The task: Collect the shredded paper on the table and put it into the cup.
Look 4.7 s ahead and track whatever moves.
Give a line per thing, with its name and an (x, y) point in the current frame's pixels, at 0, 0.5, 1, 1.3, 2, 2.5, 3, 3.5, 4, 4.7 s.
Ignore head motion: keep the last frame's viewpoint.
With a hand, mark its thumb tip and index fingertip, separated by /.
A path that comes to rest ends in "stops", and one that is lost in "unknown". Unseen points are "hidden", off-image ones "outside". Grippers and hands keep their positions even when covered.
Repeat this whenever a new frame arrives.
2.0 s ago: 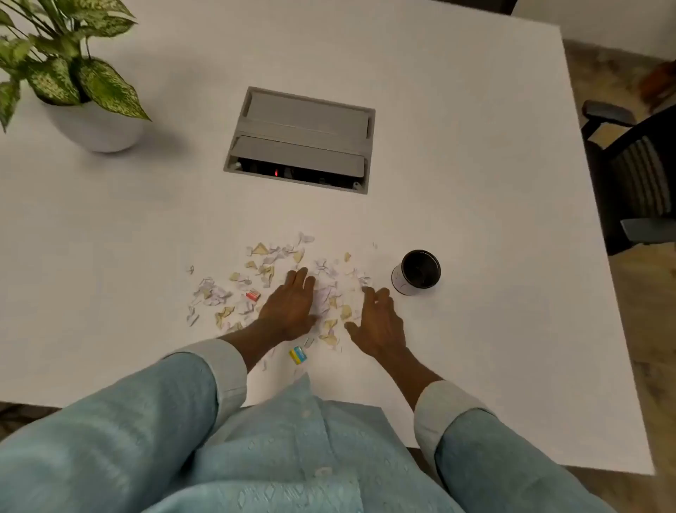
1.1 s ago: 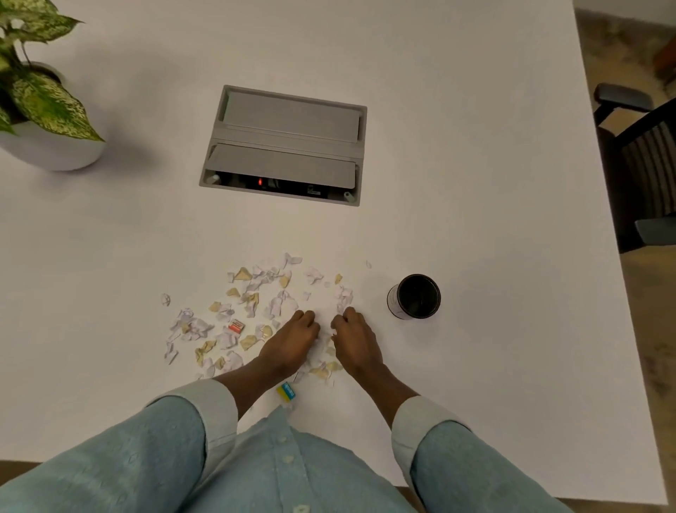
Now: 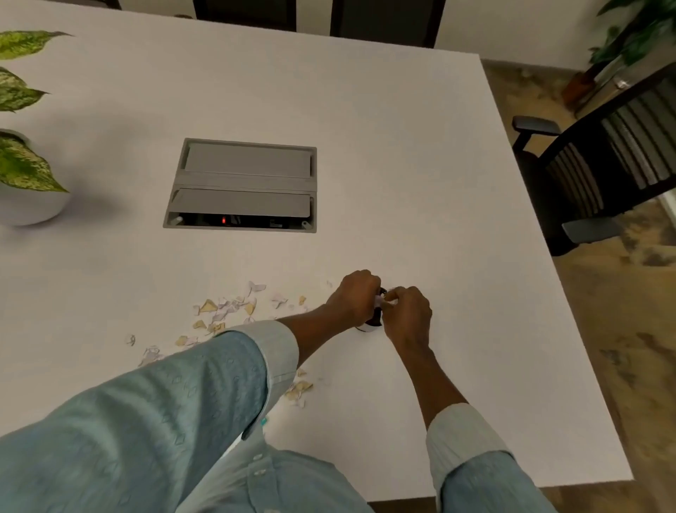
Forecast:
blue and yellow wrapper: (264, 421) (264, 421) (264, 421) (264, 421) (268, 391) (314, 334) (372, 292) (373, 311) stops
bunch of white and yellow paper scraps: (388, 301) (372, 311) (372, 311) (372, 311) (372, 311) (372, 311) hidden hidden hidden hidden
bunch of yellow paper scraps: (299, 390) (299, 390) (299, 390) (299, 390) (301, 381) (347, 344) (386, 304) (372, 307) hidden hidden
left hand: (373, 305)/(372, 296) (345, 312)/(356, 292) (270, 390)/(265, 336) (258, 413)/(270, 357) (262, 389)/(274, 369) (318, 346)/(319, 324) (373, 300)/(373, 280) (349, 302)/(346, 289) (282, 359)/(275, 317) (287, 346)/(286, 294)
right hand: (389, 304)/(388, 301) (396, 316)/(386, 303) (294, 391)/(312, 355) (285, 409)/(291, 354) (306, 375)/(299, 368) (346, 348)/(344, 340) (387, 307)/(389, 301) (386, 314)/(379, 308) (297, 380)/(327, 340) (296, 345)/(307, 298)

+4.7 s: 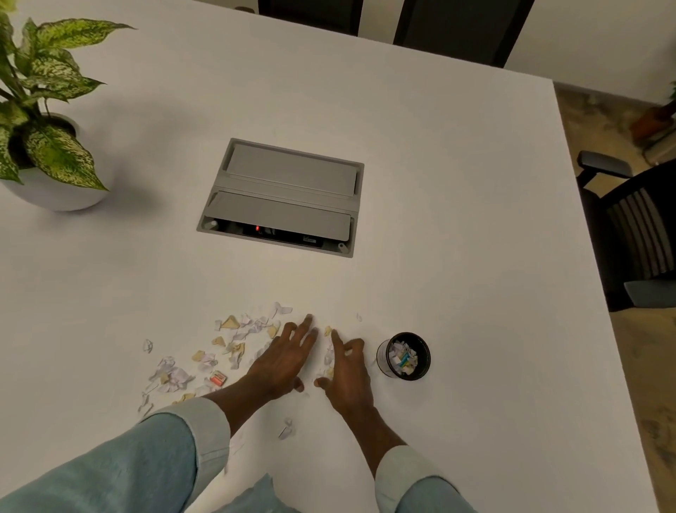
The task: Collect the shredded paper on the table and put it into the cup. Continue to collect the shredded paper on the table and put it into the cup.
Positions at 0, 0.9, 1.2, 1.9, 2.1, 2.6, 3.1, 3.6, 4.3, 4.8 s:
bunch of white paper scraps: (328, 360) (372, 400) (422, 373) (405, 360) (405, 360) (405, 360) (405, 360) (405, 360) hidden hidden
left hand: (306, 381)/(314, 324) (323, 385)/(328, 387) (381, 364)/(384, 365) (397, 352)/(401, 340) (350, 365)/(347, 346) (289, 407)/(292, 349) (289, 404)/(295, 349) (290, 404)/(296, 348) (289, 406)/(295, 348) (284, 402)/(294, 347)
right hand: (316, 382)/(335, 332) (361, 399)/(360, 396) (410, 372)/(415, 369) (433, 368)/(426, 349) (416, 374)/(409, 365) (369, 403)/(362, 362) (367, 376)/(362, 369) (364, 405)/(353, 399) (398, 353)/(393, 355) (329, 326)/(347, 299)

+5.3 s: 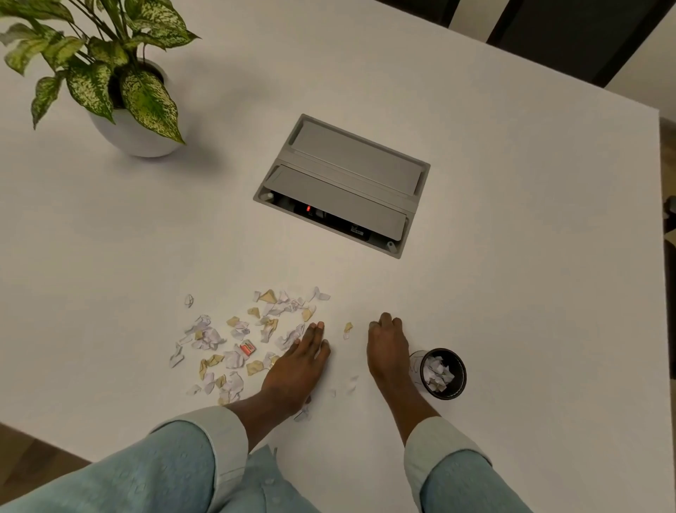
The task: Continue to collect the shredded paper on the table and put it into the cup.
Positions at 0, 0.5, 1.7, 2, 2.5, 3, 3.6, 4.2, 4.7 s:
right hand: (386, 338)/(376, 334) (401, 369)/(397, 363) (324, 394)/(343, 370) (339, 391)/(335, 387) (402, 384)/(400, 379) (443, 362)/(433, 353) (347, 340)/(348, 318) (347, 353)/(340, 345) (422, 383)/(420, 380)

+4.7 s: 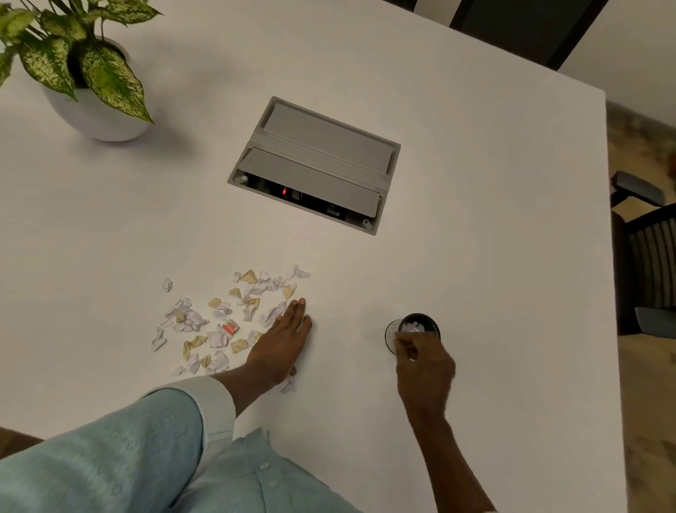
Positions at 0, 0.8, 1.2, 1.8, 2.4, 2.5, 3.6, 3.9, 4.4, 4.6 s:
left hand: (292, 360)/(307, 310) (290, 354)/(291, 337) (223, 418)/(219, 381) (219, 415)/(239, 388) (232, 396)/(239, 397) (247, 395)/(255, 395) (399, 332)/(414, 332) (301, 349)/(312, 347) (237, 432)/(245, 385) (230, 444)/(246, 387)
right hand: (400, 343)/(398, 340) (316, 385)/(318, 370) (273, 409)/(292, 367) (244, 446)/(245, 426) (294, 428)/(287, 422) (309, 421)/(303, 415) (444, 354)/(436, 337) (382, 367)/(374, 359) (280, 421)/(278, 397) (280, 416)/(273, 403)

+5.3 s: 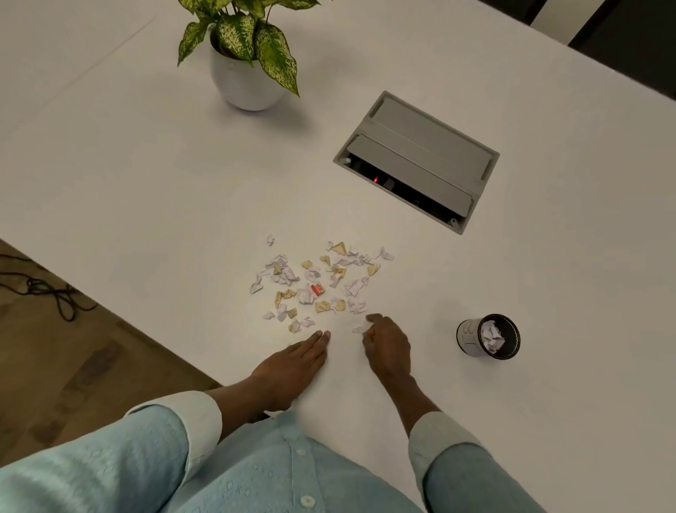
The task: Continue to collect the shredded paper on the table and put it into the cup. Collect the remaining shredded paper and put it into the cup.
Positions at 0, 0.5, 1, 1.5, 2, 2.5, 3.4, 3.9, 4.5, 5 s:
bunch of white and yellow paper scraps: (333, 306) (333, 306) (333, 306) (333, 306) (333, 306) (333, 306) (354, 313) (477, 338) (516, 337) (498, 337)
bunch of crumpled paper scraps: (285, 305) (285, 305) (285, 305) (285, 305) (293, 299) (300, 294) (308, 305) (425, 315) (505, 334) (496, 337)
left hand: (295, 380)/(327, 344) (299, 382)/(332, 339) (300, 384)/(334, 339) (311, 377)/(330, 340) (298, 350)/(284, 303) (302, 324)/(305, 295) (310, 306)/(313, 303) (431, 317)/(431, 313) (507, 336)/(512, 329) (388, 311)/(399, 313)
right hand: (370, 331)/(369, 316) (365, 348)/(369, 349) (514, 342)/(510, 338) (478, 346)/(477, 333) (358, 333)/(387, 317) (320, 311)/(349, 291) (348, 314)/(350, 309) (472, 334)/(481, 337) (522, 348)/(524, 338) (458, 337)/(457, 330)

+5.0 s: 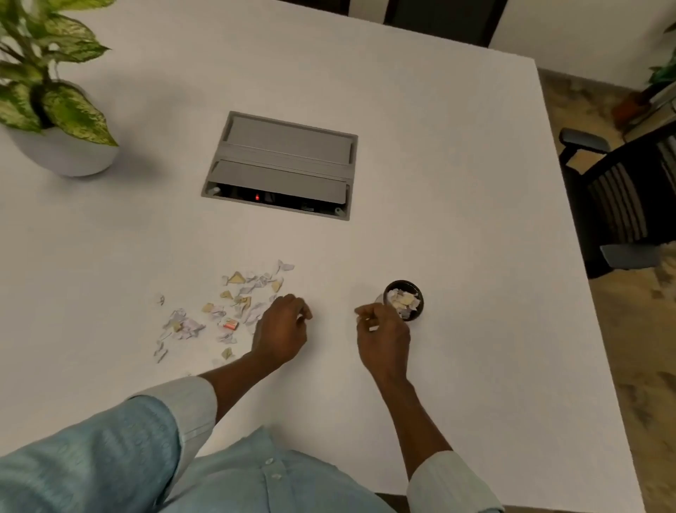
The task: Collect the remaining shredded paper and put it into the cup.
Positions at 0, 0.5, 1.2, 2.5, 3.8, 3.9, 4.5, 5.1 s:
small red wrapper: (230, 325) (230, 325) (230, 325) (245, 325) hidden hidden hidden hidden
bunch of white paper scraps: hidden (262, 315) (262, 315) (303, 325) (401, 301) stops
left hand: (296, 322)/(307, 319) (220, 390)/(205, 361) (239, 361)/(212, 317) (240, 330)/(246, 326) (388, 297)/(390, 279) (367, 300)/(366, 285) (227, 377)/(198, 349) (233, 371)/(202, 350)
right hand: (363, 320)/(358, 314) (274, 361)/(274, 347) (253, 333)/(243, 294) (293, 329)/(297, 327) (425, 306)/(420, 298) (414, 307)/(410, 300) (288, 344)/(291, 325) (255, 324)/(276, 280)

